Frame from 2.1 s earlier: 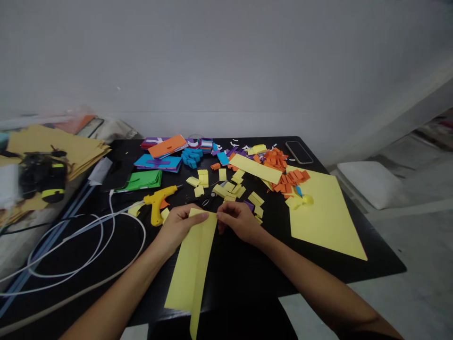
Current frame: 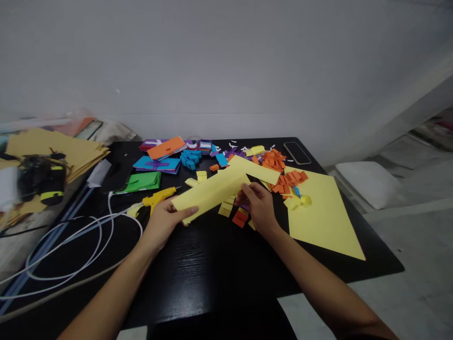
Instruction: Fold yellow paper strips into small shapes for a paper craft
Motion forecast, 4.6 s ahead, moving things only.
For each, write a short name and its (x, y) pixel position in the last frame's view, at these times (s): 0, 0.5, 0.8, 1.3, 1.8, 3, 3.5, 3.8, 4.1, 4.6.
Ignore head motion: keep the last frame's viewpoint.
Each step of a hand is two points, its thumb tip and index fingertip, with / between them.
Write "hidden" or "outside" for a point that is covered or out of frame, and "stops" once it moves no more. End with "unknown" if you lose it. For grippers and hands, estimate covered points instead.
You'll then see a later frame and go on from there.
folded yellow paper strip: (211, 193) (202, 226) (222, 251) (223, 256) (226, 257) (229, 263) stops
left hand: (199, 209)/(196, 202) (187, 197)/(180, 192) (215, 219)/(207, 216) (216, 219)/(210, 226) (217, 220)/(210, 231) (209, 220)/(212, 217) (210, 223)/(212, 220) (209, 224)/(210, 222) stops
right hand: (241, 183)/(242, 192) (228, 238)/(210, 231) (212, 214)/(214, 212) (214, 214)/(213, 204) (213, 215)/(212, 212) (211, 218)/(214, 215) (210, 221)/(213, 217) stops

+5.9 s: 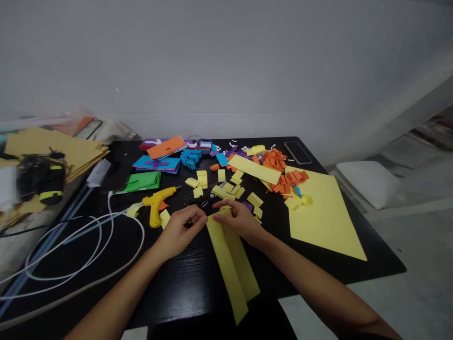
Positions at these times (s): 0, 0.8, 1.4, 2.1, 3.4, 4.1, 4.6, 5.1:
folded yellow paper strip: (230, 258) (231, 250) (220, 235) (201, 242) stops
left hand: (207, 217)/(204, 225) (203, 213)/(199, 223) (195, 212)/(191, 221) (169, 246)/(164, 259) (197, 260)/(205, 256) (197, 264)/(205, 257) (194, 275)/(208, 258) (193, 276)/(209, 257)
right hand: (210, 218)/(212, 209) (210, 222)/(213, 223) (211, 244)/(215, 238) (214, 253)/(213, 257) (216, 260)/(208, 262) (217, 261)/(208, 262) (229, 267)/(217, 259) (236, 265)/(228, 256)

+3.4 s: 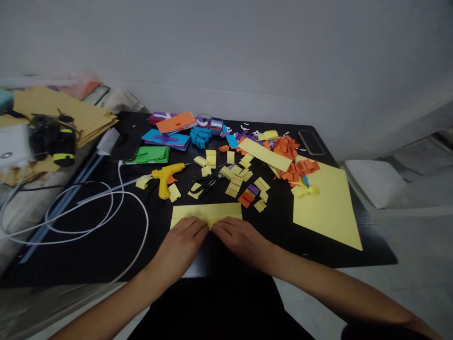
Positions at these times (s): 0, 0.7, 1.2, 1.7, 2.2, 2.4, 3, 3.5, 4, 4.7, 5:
left hand: (202, 232)/(210, 229) (203, 235)/(209, 230) (199, 244)/(212, 231) (198, 245)/(213, 231) (199, 244)/(213, 231) (200, 243)/(213, 230) (207, 240)/(217, 219) (196, 239)/(196, 219) (180, 238)/(178, 220) (183, 236)/(178, 220) (186, 231)/(181, 219)
right hand: (220, 234)/(212, 235) (221, 235)/(212, 235) (232, 241)/(221, 233) (238, 240)/(231, 232) (225, 238)/(216, 219) (239, 232)/(233, 216) (226, 243)/(217, 231) (225, 240)/(218, 233) (216, 236)/(202, 217) (241, 232)/(235, 215) (225, 233)/(220, 223)

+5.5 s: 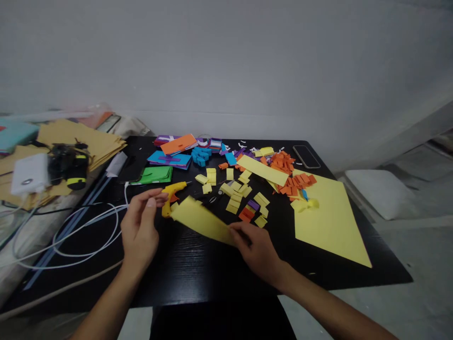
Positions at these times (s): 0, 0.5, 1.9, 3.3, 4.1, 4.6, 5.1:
folded yellow paper strip: (204, 221) (207, 229) (205, 246) (195, 251) (192, 253) stops
left hand: (153, 197)/(160, 191) (217, 210)/(216, 209) (218, 212)/(215, 221) (217, 214)/(210, 222) (216, 217)/(212, 224) (217, 219)/(212, 227) (217, 220)/(212, 227)
right hand: (231, 230)/(226, 231) (218, 207)/(219, 206) (216, 215)/(221, 211) (217, 220)/(216, 213) (216, 223)/(216, 216) (216, 223)/(217, 218) (216, 224)/(216, 220)

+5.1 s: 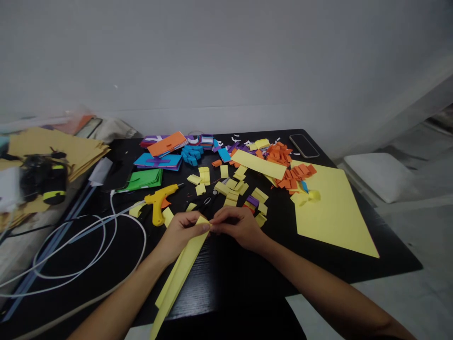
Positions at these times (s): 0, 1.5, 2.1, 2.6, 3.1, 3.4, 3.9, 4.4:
folded yellow paper strip: (183, 266) (188, 263) (192, 263) (212, 218) (195, 221) (218, 258) (227, 258) (228, 258)
left hand: (212, 225)/(207, 232) (206, 215)/(207, 222) (211, 217)/(209, 227) (211, 223)/(206, 234) (168, 193)/(166, 206) (209, 218)/(201, 229) (214, 220)/(209, 233) (214, 223)/(210, 233)
right hand: (210, 230)/(211, 225) (211, 221)/(217, 222) (214, 215)/(217, 220) (237, 185)/(238, 191) (223, 258)/(224, 247) (212, 215)/(212, 218) (213, 212)/(216, 217) (212, 218)/(210, 211)

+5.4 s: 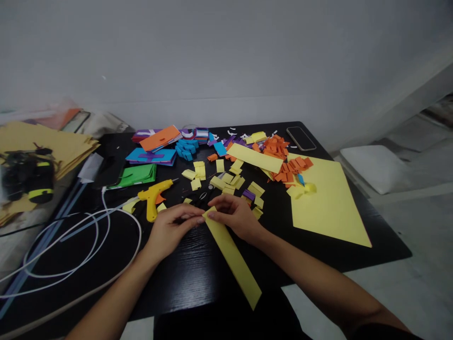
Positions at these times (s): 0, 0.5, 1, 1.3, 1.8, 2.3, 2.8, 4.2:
folded yellow paper strip: (231, 254) (233, 253) (231, 255) (232, 251) (227, 242) (230, 250) (200, 239) (204, 235)
left hand: (203, 219)/(203, 214) (205, 219)/(204, 215) (206, 214)/(204, 221) (204, 214)/(203, 220) (198, 209)/(196, 217) (205, 212)/(201, 220) (175, 230)/(169, 243) (196, 247)/(201, 240)
right hand: (207, 216)/(209, 207) (206, 217)/(210, 206) (207, 211)/(207, 213) (206, 211)/(211, 220) (207, 214)/(207, 222) (202, 224)/(205, 233) (217, 234)/(212, 226) (217, 242)/(212, 246)

